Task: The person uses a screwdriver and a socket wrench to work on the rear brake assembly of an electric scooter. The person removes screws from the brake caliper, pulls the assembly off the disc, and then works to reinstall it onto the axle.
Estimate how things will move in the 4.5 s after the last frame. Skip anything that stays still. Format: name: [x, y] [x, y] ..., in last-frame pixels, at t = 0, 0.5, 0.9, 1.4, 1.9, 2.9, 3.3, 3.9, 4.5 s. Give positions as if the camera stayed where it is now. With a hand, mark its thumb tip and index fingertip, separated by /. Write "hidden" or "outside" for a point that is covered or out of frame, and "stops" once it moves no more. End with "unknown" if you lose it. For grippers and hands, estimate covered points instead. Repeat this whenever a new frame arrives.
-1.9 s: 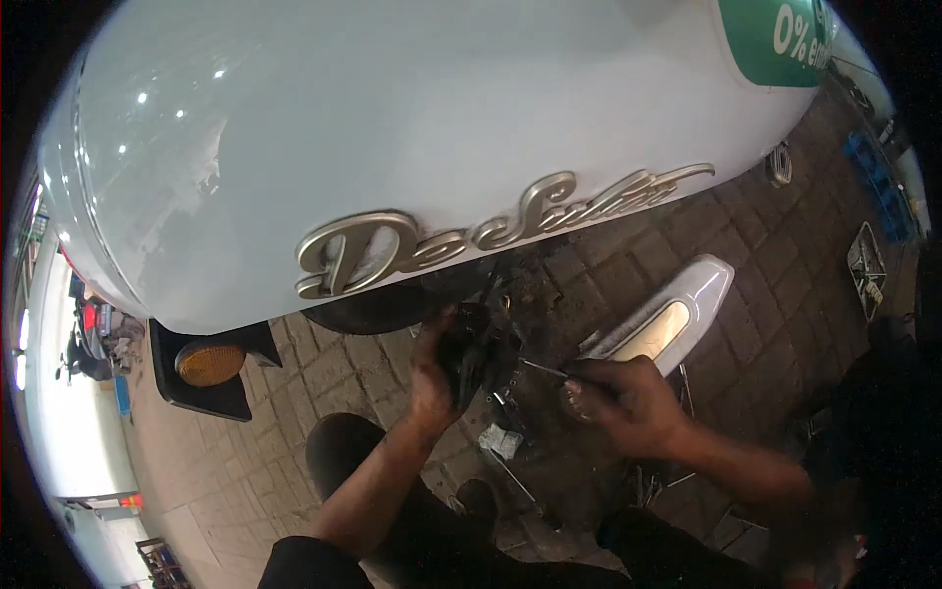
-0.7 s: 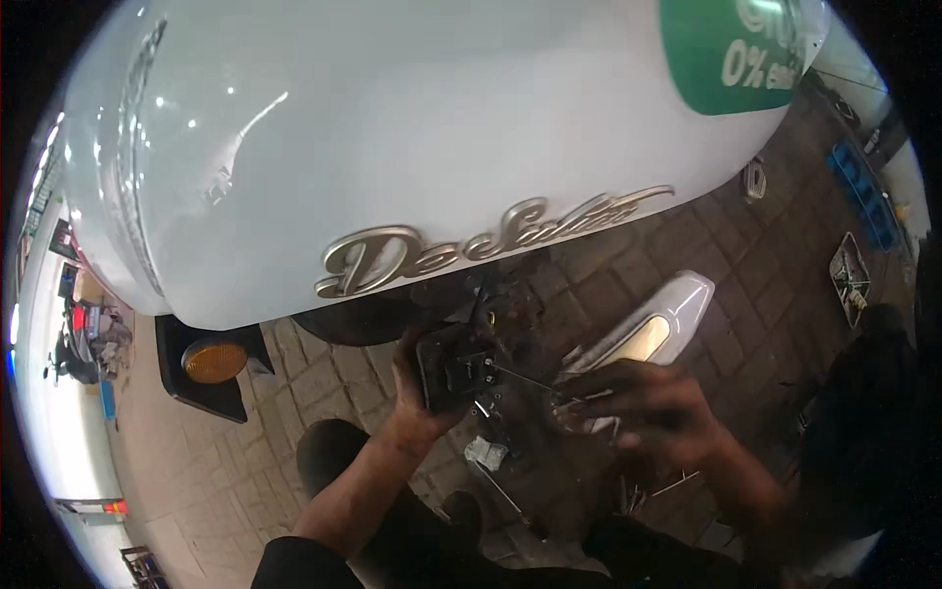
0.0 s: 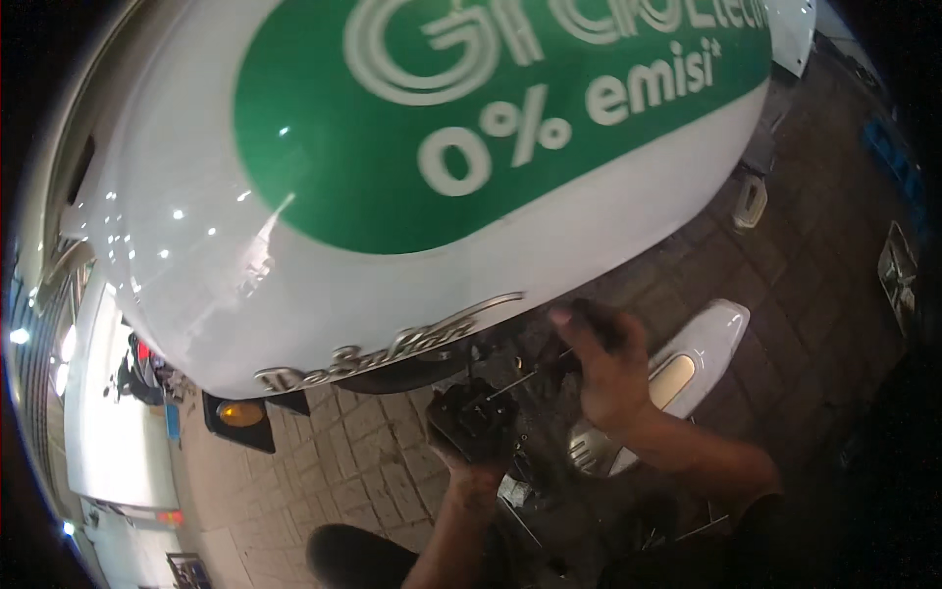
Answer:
black brake caliper: [473, 417] [501, 410] [530, 393] [539, 390] [522, 406] [548, 407] [516, 394] [502, 405] [505, 403]
L-shaped metal hex key: [525, 377] [548, 368] [592, 346] [619, 352] [648, 339] [660, 335] [589, 361] [523, 367] [528, 387]
left hand: [457, 402]/[476, 388] [454, 402]/[486, 381] [488, 391]/[513, 372] [532, 402]/[488, 370] [518, 384]/[509, 381] [541, 397]/[524, 376] [496, 384]/[504, 369] [472, 387]/[492, 372] [472, 385]/[492, 371]
right hand: [554, 339]/[558, 331] [603, 341]/[601, 323] [647, 307]/[639, 296] [669, 327]/[659, 320] [679, 317]/[668, 313] [687, 307]/[678, 308] [631, 331]/[628, 327] [574, 361]/[546, 333] [535, 402]/[533, 378]

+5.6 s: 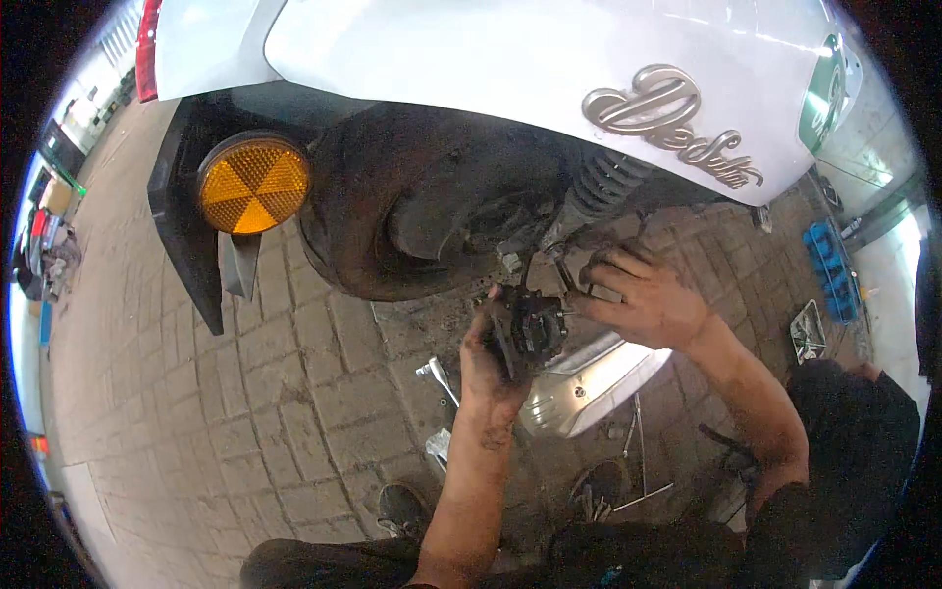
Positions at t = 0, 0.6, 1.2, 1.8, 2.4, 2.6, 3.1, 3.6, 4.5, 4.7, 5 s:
L-shaped metal hex key: [577, 306] [589, 301] [594, 303] [590, 305] [586, 308] [581, 374] [594, 334] [606, 336] [585, 337] [589, 333] [591, 329]
left hand: [487, 296]/[521, 287] [515, 298]/[503, 293] [516, 298]/[505, 293] [508, 299]/[499, 297] [512, 296]/[511, 286] [499, 298]/[504, 289] [533, 319]/[506, 301] [520, 330]/[509, 301] [484, 304]/[516, 293] stops
right hand: [611, 314]/[585, 297] [605, 350]/[603, 312] [610, 386]/[609, 348] [620, 418]/[603, 364] [608, 353]/[606, 311] [602, 442]/[584, 403] [600, 336]/[569, 366] [610, 344]/[588, 371] [591, 350]/[596, 368] [592, 344]/[594, 339] [596, 340]/[598, 321]

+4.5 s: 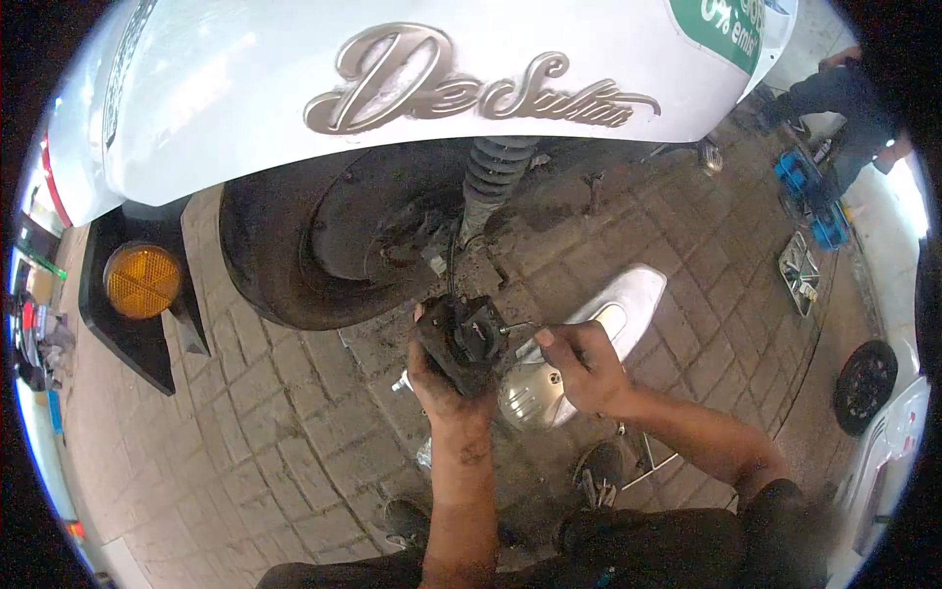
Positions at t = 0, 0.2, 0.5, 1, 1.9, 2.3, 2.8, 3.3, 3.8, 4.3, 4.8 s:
L-shaped metal hex key: [531, 327] [533, 323] [535, 319] [526, 317] [524, 339] [525, 403] [526, 380] [510, 403] [524, 409] [526, 324] [569, 329]
left hand: [412, 317]/[444, 299] [413, 314]/[445, 297] [417, 315]/[450, 296] [411, 318]/[440, 295] [424, 305]/[441, 293] [431, 303]/[449, 295] [428, 306]/[450, 297] [413, 308]/[438, 295] [426, 306]/[444, 294] [464, 332]/[447, 299] [477, 310]/[442, 304]
right hand: [538, 340]/[552, 356] [537, 335]/[543, 327] [542, 329]/[541, 308] [534, 328]/[536, 313] [557, 377]/[550, 346] [562, 424]/[532, 381] [560, 378]/[541, 319] [560, 453]/[520, 417] [553, 404]/[530, 361] [528, 336]/[532, 316] [550, 334]/[553, 325]

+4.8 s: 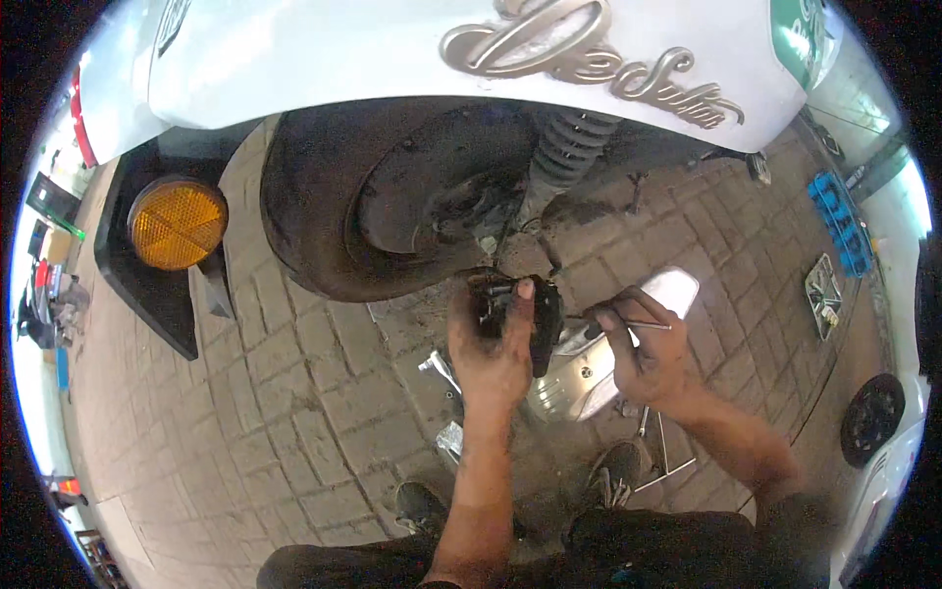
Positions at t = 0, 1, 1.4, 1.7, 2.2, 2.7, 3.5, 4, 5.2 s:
black brake caliper: [521, 317] [456, 185] [428, 206] [431, 195] [460, 187] [455, 167] [458, 185] [460, 195] [465, 203]
L-shaped metal hex key: [624, 324] [598, 310] [600, 312] [601, 302] [613, 331] [652, 376] [632, 392] [619, 383] hidden
left hand: [535, 295]/[497, 285] [487, 182]/[452, 128] [452, 206]/[429, 159] [444, 225]/[449, 184] [463, 232]/[451, 158] [464, 223]/[408, 147] [472, 208]/[446, 145] [472, 231]/[447, 176] [436, 364]/[440, 347]
right hand: [604, 326]/[610, 318] [624, 337]/[620, 320] [622, 336]/[621, 321] [625, 327]/[624, 314] [634, 352]/[636, 348] [654, 414]/[656, 405] [653, 410]/[648, 403] [645, 404]/[643, 395] [648, 394]/[646, 375]

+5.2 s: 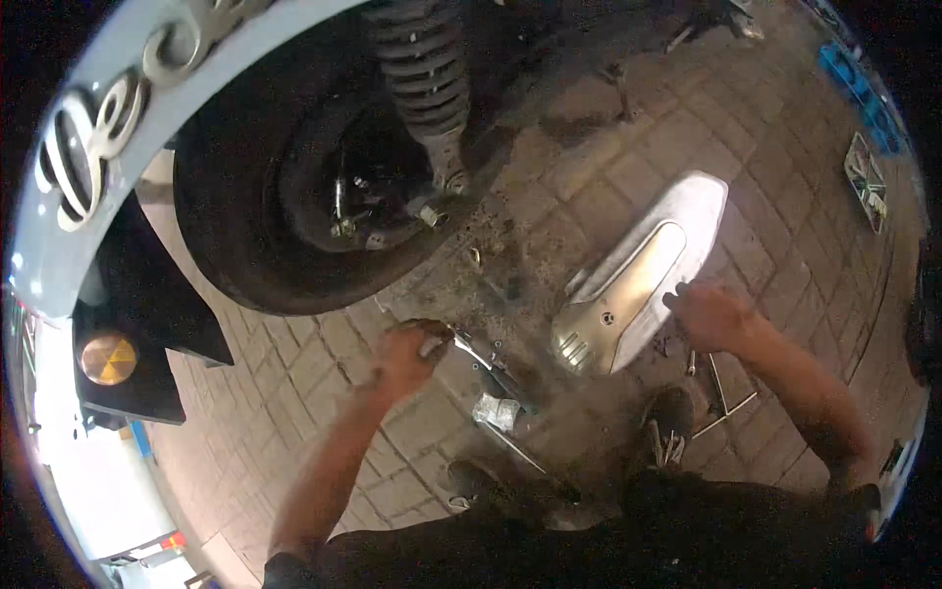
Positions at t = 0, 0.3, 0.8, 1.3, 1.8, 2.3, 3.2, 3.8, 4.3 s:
small silver bolt: hidden hidden hidden hidden [500, 325] [513, 326] [515, 301] [449, 316] [452, 348]
left hand: [440, 344]/[441, 326] [495, 362]/[496, 343] [487, 339]/[495, 324] [480, 343]/[489, 321] [478, 348]/[478, 330] [496, 331]/[493, 319] [501, 308]/[489, 291] [358, 247]/[311, 190] [337, 243]/[292, 187]
right hand: [685, 328]/[680, 305] [598, 374]/[583, 362] [508, 374]/[493, 358] [504, 368]/[512, 347] [513, 335]/[525, 319] [521, 342]/[529, 317] [531, 310]/[539, 298] [468, 334]/[472, 321] [469, 362]/[469, 347]

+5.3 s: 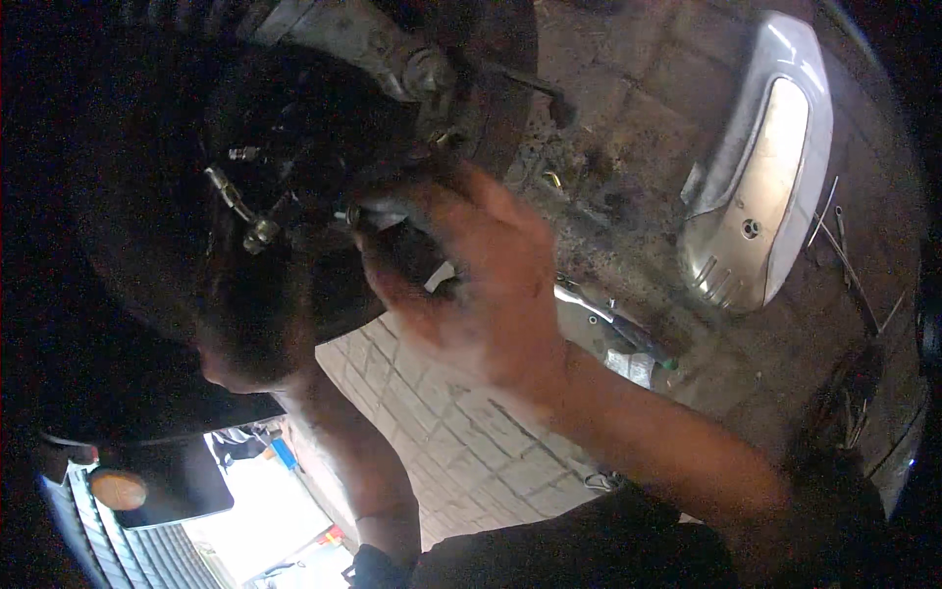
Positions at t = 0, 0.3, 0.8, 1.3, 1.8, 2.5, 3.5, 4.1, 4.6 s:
small silver bolt: [346, 216] [339, 221] [487, 292] [462, 294] [499, 309] [364, 204] hidden hidden hidden
left hand: [292, 240]/[225, 229] [299, 240]/[176, 206] [300, 256]/[212, 160] [283, 236]/[199, 147] [317, 230]/[239, 104] [314, 230]/[251, 113] [315, 237]/[241, 119] [309, 237]/[245, 112] [304, 237]/[252, 115]
right hand: [391, 242]/[387, 198] [374, 230]/[376, 191] [508, 319]/[511, 286] [486, 317]/[485, 284] [530, 332]/[528, 299] [420, 254]/[419, 183] [368, 232]/[389, 198] [359, 234]/[384, 209] [347, 245]/[376, 234]

